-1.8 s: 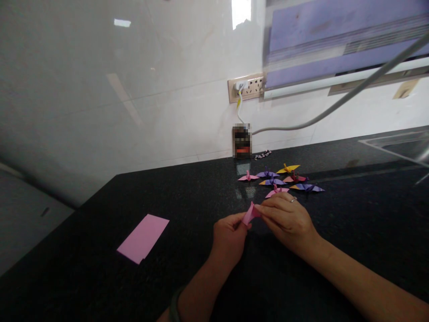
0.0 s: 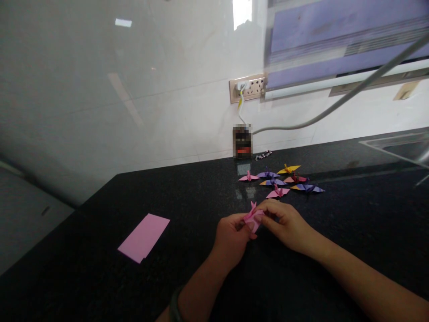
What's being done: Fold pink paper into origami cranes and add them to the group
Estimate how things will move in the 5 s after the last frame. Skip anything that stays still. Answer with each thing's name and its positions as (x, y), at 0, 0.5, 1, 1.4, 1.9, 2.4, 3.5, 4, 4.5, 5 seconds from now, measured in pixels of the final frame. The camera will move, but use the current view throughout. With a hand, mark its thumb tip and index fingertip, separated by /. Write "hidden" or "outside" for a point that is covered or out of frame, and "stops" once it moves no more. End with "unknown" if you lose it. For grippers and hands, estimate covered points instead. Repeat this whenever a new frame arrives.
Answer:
partly folded pink origami crane: (253, 217) (253, 217) (249, 217) (257, 219) (251, 218) (256, 220) (259, 221) (259, 223) (260, 227) (254, 215)
left hand: (256, 222)/(259, 218) (258, 222)/(260, 219) (251, 218)/(256, 214) (253, 221)/(260, 216) (250, 217)/(251, 214) (252, 219)/(252, 218) (253, 216)/(261, 222) (253, 215)/(260, 224) (255, 219)/(259, 232) (240, 210)/(242, 202)
right hand: (260, 215)/(256, 220) (259, 217)/(255, 216) (258, 237)/(252, 230) (258, 216)/(261, 204) (249, 226)/(246, 221) (251, 222)/(253, 219) (256, 216)/(259, 219) (255, 217)/(256, 221) (259, 209)/(257, 217) (259, 208)/(260, 209)

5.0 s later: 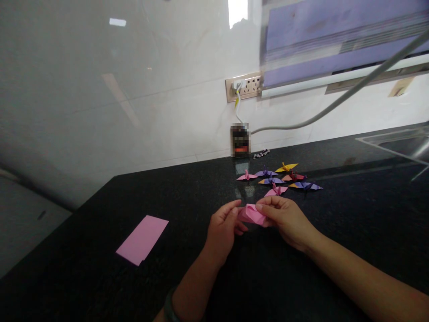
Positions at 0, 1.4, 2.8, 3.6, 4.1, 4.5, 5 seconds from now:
partly folded pink origami crane: (253, 215) (248, 219) (247, 225) (248, 227) (247, 229) stops
left hand: (238, 209)/(240, 202) (241, 210)/(254, 214) (242, 209)/(254, 211) (244, 211)/(254, 212) (242, 211)/(245, 214) (244, 212)/(248, 213) (242, 212)/(246, 216)
right hand: (257, 207)/(258, 208) (253, 214)/(251, 215) (253, 216)/(253, 221) (253, 217)/(253, 221) (253, 222)/(254, 225) (251, 225)/(253, 228) (250, 223)/(250, 228)

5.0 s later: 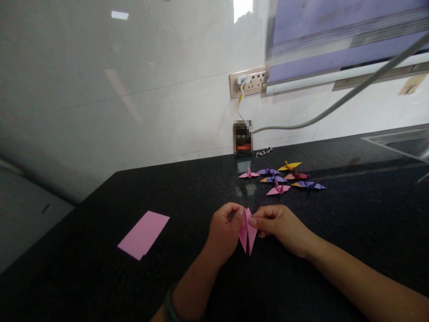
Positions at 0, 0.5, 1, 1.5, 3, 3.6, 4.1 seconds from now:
partly folded pink origami crane: (247, 230) (247, 230) (248, 215) (248, 216) (247, 216) (249, 216) (243, 213)
left hand: (243, 209)/(248, 214) (245, 210)/(249, 212) (255, 218)/(248, 206) (254, 220)/(252, 214) (251, 221)/(252, 216) (251, 224)/(253, 215) (247, 216)/(246, 207)
right hand: (251, 221)/(251, 226) (251, 223)/(255, 229) (256, 213)/(258, 222) (254, 212)/(249, 212) (255, 211)/(255, 217) (257, 208)/(257, 214) (251, 219)/(250, 219)

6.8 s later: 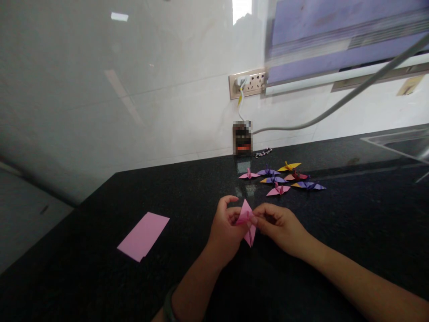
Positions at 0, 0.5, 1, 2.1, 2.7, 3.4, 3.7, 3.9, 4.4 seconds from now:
partly folded pink origami crane: (247, 220) (250, 216) (249, 211) (249, 217) (253, 217) (246, 221) (246, 222) stops
left hand: (255, 220)/(239, 202) (252, 222)/(252, 214) (251, 215)/(247, 203) (251, 214)/(239, 197) (254, 218)/(259, 210) (252, 216)/(252, 212) (251, 217)/(250, 213) (253, 216)/(252, 214) (245, 210)/(251, 213)
right hand: (253, 219)/(253, 222) (256, 215)/(259, 222) (254, 215)/(258, 221) (256, 214)/(257, 212) (259, 217)/(253, 218) (255, 214)/(253, 216) (257, 209)/(256, 216) (255, 213)/(254, 218) (254, 215)/(253, 222)

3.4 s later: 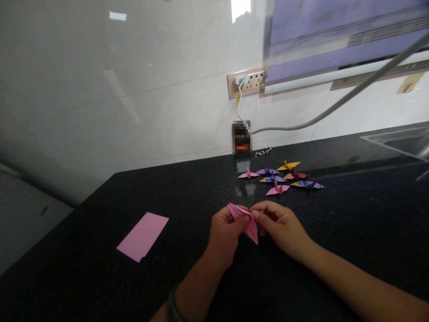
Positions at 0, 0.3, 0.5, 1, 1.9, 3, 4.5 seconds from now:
left hand: (250, 216)/(250, 212) (250, 217)/(249, 213) (251, 216)/(250, 214) (243, 210)/(250, 213) (245, 211)/(249, 216) (249, 211)/(249, 210) (245, 212)/(245, 205)
right hand: (253, 214)/(252, 216) (256, 209)/(255, 216) (254, 213)/(253, 218) (252, 215)/(252, 222) (256, 210)/(256, 219) (256, 213)/(253, 214) (265, 207)/(257, 207)

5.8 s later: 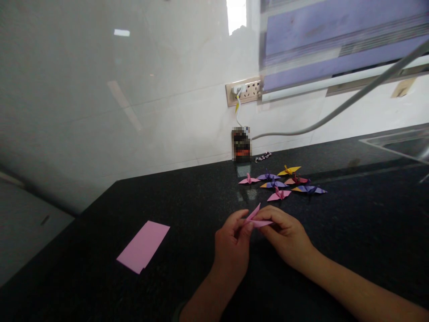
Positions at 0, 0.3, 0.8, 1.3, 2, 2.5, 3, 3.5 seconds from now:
partly folded pink origami crane: (255, 219) (253, 224) (254, 226) (255, 229) (261, 240) (259, 241) stops
left hand: (252, 224)/(250, 213) (248, 221)/(251, 214) (251, 221)/(252, 219) (254, 225)/(254, 226) (256, 225)/(264, 230) (255, 224)/(261, 231) (256, 226)/(259, 232) (252, 222)/(257, 233)
right hand: (259, 224)/(252, 223) (258, 221)/(253, 216) (261, 216)/(253, 217) (262, 216)/(255, 216) (262, 216)/(255, 217) (260, 217)/(255, 223) (260, 217)/(254, 220) (256, 219)/(252, 220)

